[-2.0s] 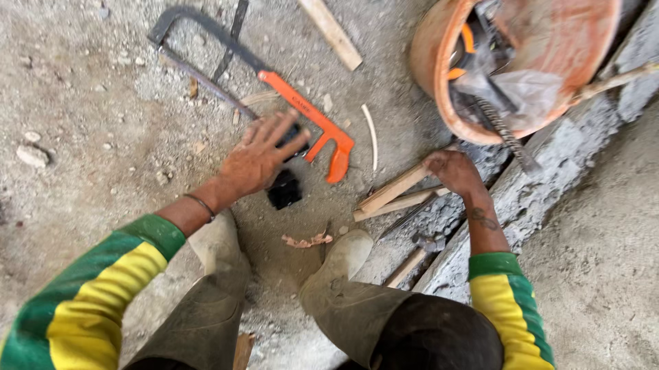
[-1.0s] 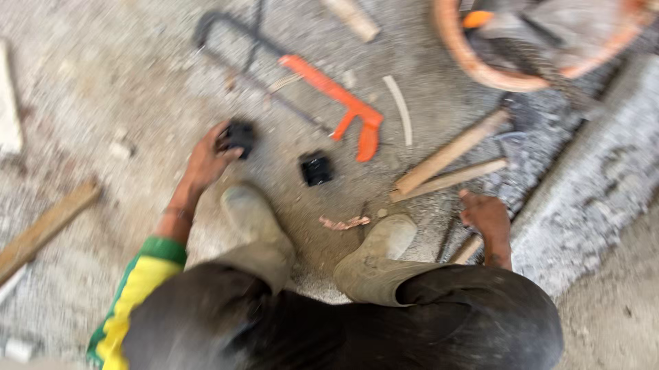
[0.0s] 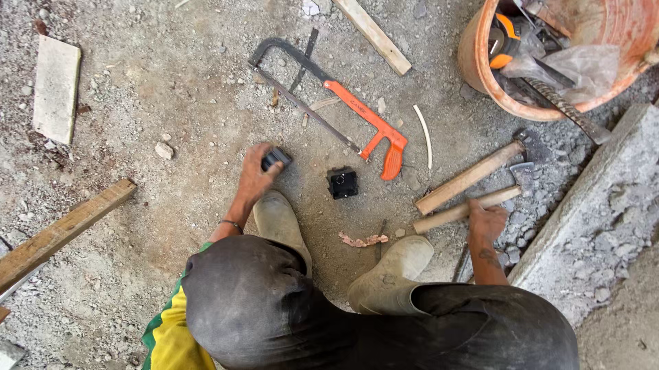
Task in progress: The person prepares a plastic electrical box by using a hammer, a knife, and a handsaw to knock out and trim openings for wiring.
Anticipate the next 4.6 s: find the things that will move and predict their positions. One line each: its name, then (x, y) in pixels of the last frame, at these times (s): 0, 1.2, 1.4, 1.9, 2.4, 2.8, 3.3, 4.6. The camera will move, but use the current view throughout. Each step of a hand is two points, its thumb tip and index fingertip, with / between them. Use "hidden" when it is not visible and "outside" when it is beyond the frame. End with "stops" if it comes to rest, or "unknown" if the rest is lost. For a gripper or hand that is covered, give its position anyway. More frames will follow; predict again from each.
black plastic electrical box: (275, 160) (200, 112) (201, 112) (197, 108) (201, 119) (206, 122) (197, 140) (196, 142)
wooden-handled hatchet hammer: (478, 205) (201, 95) (191, 103) (191, 92) (202, 106) (211, 106) (246, 116) (203, 135)
left hand: (278, 168)/(274, 151) (178, 100)/(183, 105) (179, 101)/(188, 108) (174, 101)/(187, 109) (177, 112)/(188, 118) (182, 114)/(190, 117) (206, 149)/(202, 148) (197, 146)/(189, 137)
right hand: (470, 198)/(488, 207) (238, 122)/(251, 115) (225, 132)/(238, 124) (222, 121)/(232, 111) (232, 136)/(241, 124) (232, 132)/(242, 125) (262, 141)/(273, 133) (221, 156)/(233, 145)

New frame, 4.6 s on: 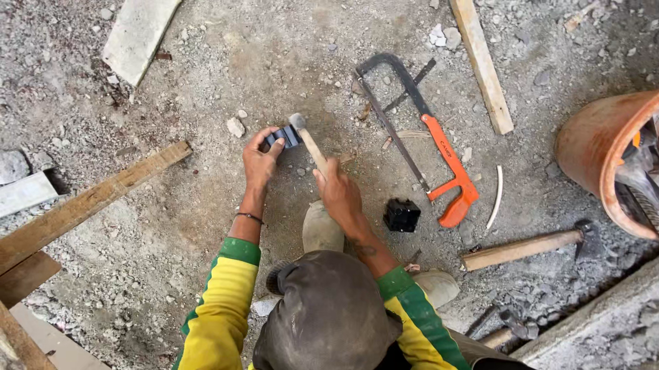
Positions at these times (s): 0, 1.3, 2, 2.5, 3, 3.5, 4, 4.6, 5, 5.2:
black plastic electrical box: (282, 138) (279, 141) (293, 157) (322, 161) (337, 170) (345, 166) (349, 153) (274, 97) stops
black plastic electrical box: (402, 215) (402, 215) (402, 215) (402, 215) (402, 215) (402, 215) (402, 215) (402, 215) (401, 215) (346, 161)
wooden-handled hatchet hammer: (314, 151) (319, 140) (379, 127) (431, 191) stops
left hand: (282, 142)/(278, 130) (279, 143)/(274, 130) (295, 177)/(283, 138) (324, 182)/(312, 139) (336, 198)/(335, 142) (341, 194)/(345, 160) (337, 179)/(354, 160) (354, 196)/(363, 175) (394, 219)/(416, 205) (355, 181)/(340, 147)
right hand: (315, 170)/(327, 162) (316, 160)/(328, 149) (347, 152)/(352, 136) (350, 172)/(349, 167) (369, 193)/(369, 183) (382, 183)/(376, 182) (383, 189)/(401, 148) (472, 169)/(483, 156) (436, 175)/(442, 165) (399, 169)/(403, 165)

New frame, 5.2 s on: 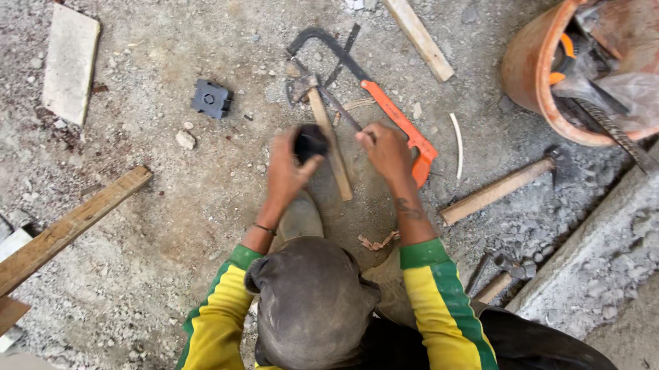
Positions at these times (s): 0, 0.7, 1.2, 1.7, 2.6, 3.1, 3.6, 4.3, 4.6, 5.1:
black plastic electrical box: (310, 144) (257, 119) (265, 115) (265, 115) (265, 121) (264, 126) (263, 129) (248, 139) (247, 132) (265, 147)
wooden-handled hatchet hammer: (324, 128) (318, 111) (281, 89) (272, 99) (300, 115) (286, 128) (291, 128) (318, 116) (312, 124) (297, 144)
left hand: (319, 160)/(296, 130) (251, 124)/(254, 112) (253, 104)/(255, 114) (253, 102)/(256, 117) (253, 106)/(254, 118) (250, 111)/(251, 125) (249, 113)/(251, 132) (264, 155)/(255, 151) (261, 153)/(240, 135) (259, 160)/(246, 132)
right hand: (358, 139)/(363, 134) (330, 155)/(340, 146) (302, 151)/(314, 146) (302, 155)/(314, 145) (308, 158)/(319, 150) (303, 162)/(316, 156) (299, 164)/(311, 159) (318, 156)/(328, 156) (315, 158)/(326, 156) (304, 172)/(316, 168)

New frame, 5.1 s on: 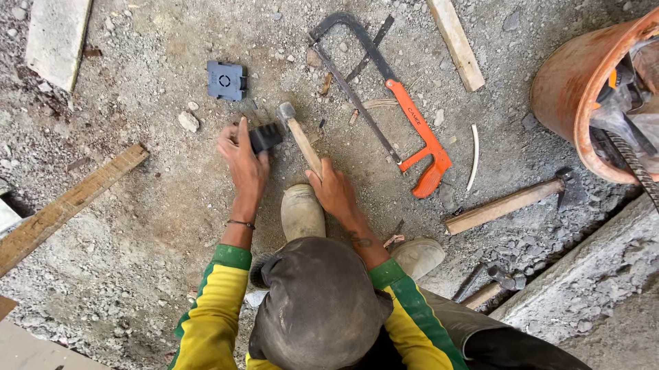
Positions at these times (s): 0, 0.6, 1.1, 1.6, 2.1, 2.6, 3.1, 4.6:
black plastic electrical box: (265, 137) (270, 127) (271, 126) (264, 135) (288, 147) (309, 162) (324, 159) (265, 119)
wooden-handled hatchet hammer: (304, 144) (296, 144) (295, 140) (295, 140) (332, 111) (332, 111) (332, 111) (304, 124)
left hand: (258, 150)/(245, 120) (267, 123)/(261, 117) (266, 121)/(262, 114) (263, 145)/(258, 125) (280, 155)/(276, 137) (308, 156)/(302, 146) (319, 156)/(325, 141) (270, 120)/(259, 108)
right hand: (307, 171)/(320, 165) (299, 174)/(313, 167) (301, 172)/(314, 165) (302, 172)/(313, 162) (312, 143)/(325, 117) (321, 158)/(320, 145) (335, 155)/(335, 150) (310, 163)/(324, 157)

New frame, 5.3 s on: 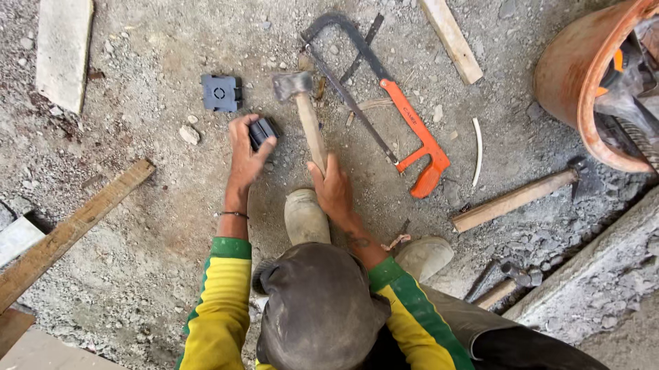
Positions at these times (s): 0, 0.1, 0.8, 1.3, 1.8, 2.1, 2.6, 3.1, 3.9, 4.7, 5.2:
black plastic electrical box: (261, 133) (260, 136) (321, 160) (334, 161) (348, 165) (348, 171) (348, 158) (332, 156) (295, 135) (294, 146) (322, 156)
wooden-handled hatchet hammer: (310, 125) (320, 123) (329, 124) stops
dark steel chisel: (479, 280) (479, 280) (479, 280) (479, 280) (479, 280) (479, 280) (479, 280) (479, 280) (479, 280) (479, 280) (488, 261)
left hand: (271, 139)/(255, 119) (269, 145)/(256, 128) (296, 175)/(300, 128) (317, 156)/(317, 145) (317, 161)/(328, 152) (318, 171)/(327, 157) (317, 178)/(310, 135) (327, 176)/(325, 147) (317, 151)/(273, 109) (301, 173)/(284, 125) (337, 173)/(312, 137)
right hand: (311, 161)/(321, 155) (318, 160)/(328, 158) (317, 181)/(328, 140) (332, 179)/(327, 144) (340, 186)/(344, 136) (336, 189)/(343, 152) (352, 150)/(353, 126) (352, 152)/(344, 138) (531, 120)/(536, 113) outside (498, 278)/(512, 281)

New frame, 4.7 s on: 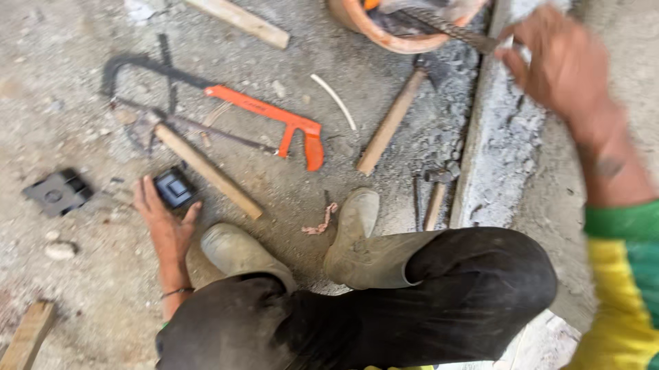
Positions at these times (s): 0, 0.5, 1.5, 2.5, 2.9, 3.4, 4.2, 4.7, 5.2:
black plastic electrical box: (174, 188) (206, 180) (192, 168) (195, 157) (193, 153) (196, 166) (252, 153) (227, 168) (198, 162)
dark steel chisel: (417, 203) (388, 191) (204, 110) (169, 160) (165, 159) (173, 163) (234, 189) (215, 173) (183, 157)
left hand: (201, 207)/(146, 177) (231, 185)/(183, 170) (213, 171)/(169, 163) (209, 173)/(189, 165) (225, 175)/(185, 158) (221, 188)/(200, 157) (258, 200)/(175, 163) (258, 195)/(187, 159) (220, 166)/(178, 149)
right hand: (505, 51)/(518, 48) (438, 179)/(451, 174) (301, 37)/(305, 46) (211, 193)/(177, 132) (199, 187)/(172, 126) (204, 171)/(185, 129) (258, 126)/(234, 144) (240, 142)/(226, 149) (201, 127)/(213, 144)

